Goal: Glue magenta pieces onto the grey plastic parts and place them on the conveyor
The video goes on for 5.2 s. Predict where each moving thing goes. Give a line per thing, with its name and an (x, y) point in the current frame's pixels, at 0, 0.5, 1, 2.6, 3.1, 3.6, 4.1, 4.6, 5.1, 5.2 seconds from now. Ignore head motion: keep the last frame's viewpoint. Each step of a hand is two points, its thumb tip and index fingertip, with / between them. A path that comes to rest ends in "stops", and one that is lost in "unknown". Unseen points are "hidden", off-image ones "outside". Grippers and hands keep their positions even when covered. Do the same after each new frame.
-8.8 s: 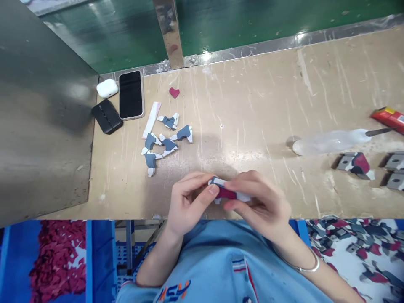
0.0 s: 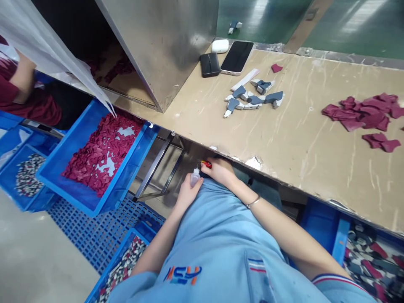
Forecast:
translucent glue bottle: (195, 178) (195, 178) (194, 178) hidden hidden (194, 179) (188, 170) outside outside outside
red lighter: (207, 164) (207, 165) (206, 164) (206, 165) (206, 165) (206, 165) (317, 211) outside stops
right hand: (199, 166)/(205, 166) (200, 165)/(206, 168) (200, 165)/(205, 167) (199, 164)/(205, 167) (199, 167)/(205, 167) (199, 164)/(205, 167) (343, 183)/(309, 189) outside/(396, 143) outside outside

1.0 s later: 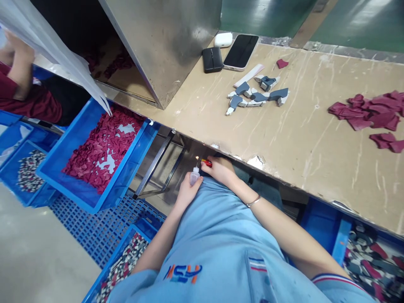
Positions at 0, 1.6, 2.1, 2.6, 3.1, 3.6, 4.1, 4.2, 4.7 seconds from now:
translucent glue bottle: (194, 177) hidden hidden (194, 177) (188, 169) outside outside outside outside
red lighter: (207, 162) (207, 163) (207, 163) (207, 163) (319, 212) outside stops
grey and white plastic part: hidden hidden hidden hidden outside outside outside outside (358, 63)
right hand: (201, 163)/(206, 166) (200, 163)/(206, 166) (199, 165)/(206, 166) (200, 163)/(205, 165) (349, 185)/(312, 189) outside outside outside outside

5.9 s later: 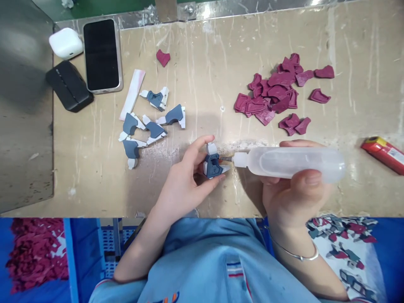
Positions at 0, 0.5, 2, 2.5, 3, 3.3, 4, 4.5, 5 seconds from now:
translucent glue bottle: (292, 162) (295, 166) hidden (313, 182) (308, 172) (305, 169) (374, 145) (389, 130) (389, 130)
grey and white plastic part: (214, 163) (214, 164) (214, 165) (214, 164) (214, 166) (214, 166) (210, 169) (209, 169) (220, 172)
single magenta piece: hidden hidden hidden hidden hidden hidden hidden (305, 122) (248, 180)
left hand: (222, 175)/(213, 138) (223, 176)/(214, 138) (225, 176)/(215, 138) (224, 177)/(215, 139) (222, 178)/(215, 140) (223, 178)/(216, 140) (218, 174)/(207, 147) (213, 173)/(205, 146) (227, 184)/(220, 146)

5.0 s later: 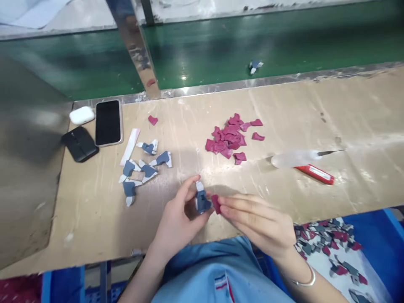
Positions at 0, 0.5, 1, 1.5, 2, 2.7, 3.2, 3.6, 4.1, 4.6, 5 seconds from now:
grey and white plastic part: (202, 199) (199, 202) (199, 199) (198, 204) (200, 201) (203, 198) (208, 202) (210, 199) (209, 220) (209, 231) (208, 234)
single magenta piece: (216, 204) (200, 205) (202, 200) (196, 204) (197, 201) (201, 203) (206, 209) (208, 204) (207, 215) (206, 223) (203, 226)
left hand: (208, 209)/(201, 178) (203, 214)/(201, 180) (206, 217)/(200, 178) (208, 208)/(195, 184) (204, 204)/(196, 181) (205, 207)/(199, 184) (207, 209)/(199, 199) (218, 229)/(201, 191) (214, 231)/(206, 213) (226, 251)/(185, 227) (225, 251)/(185, 226)
right hand: (229, 209)/(219, 201) (209, 214)/(199, 209) (208, 209)/(198, 212) (209, 216)/(210, 207) (207, 213)/(216, 204) (206, 211)/(222, 187) (204, 209)/(226, 190) (209, 200)/(220, 185) (212, 233)/(208, 204) (211, 241)/(208, 228) (210, 243)/(205, 228)

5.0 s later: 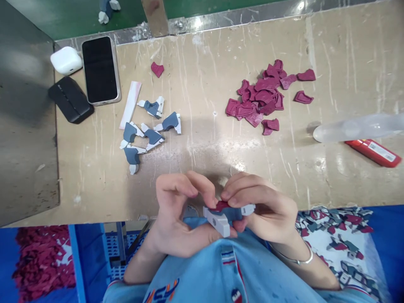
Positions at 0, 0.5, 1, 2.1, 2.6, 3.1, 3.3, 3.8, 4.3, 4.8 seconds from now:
grey and white plastic part: (228, 215) (226, 216) (227, 215) (226, 215) (229, 214) (230, 211) (231, 210) (236, 221) (237, 223) (250, 225)
single magenta piece: (222, 205) (223, 205) (222, 205) (220, 206) (220, 203) (222, 201) (226, 201) (224, 208) (228, 214) hidden
left hand: (251, 238)/(199, 204) (254, 246)/(203, 206) (254, 257)/(198, 203) (249, 266)/(209, 204) (244, 249)/(209, 167) (250, 248)/(219, 170) (248, 253)/(216, 168) (243, 249)/(223, 170) (251, 263)/(227, 176) (238, 252)/(202, 185)
right hand: (229, 224)/(224, 208) (229, 225)/(223, 212) (231, 225)/(223, 210) (230, 227)/(221, 212) (232, 226)/(224, 211) (231, 225)/(227, 207) (224, 223)/(227, 198) (219, 228)/(225, 220) (220, 231)/(229, 223) (231, 248)/(236, 222)

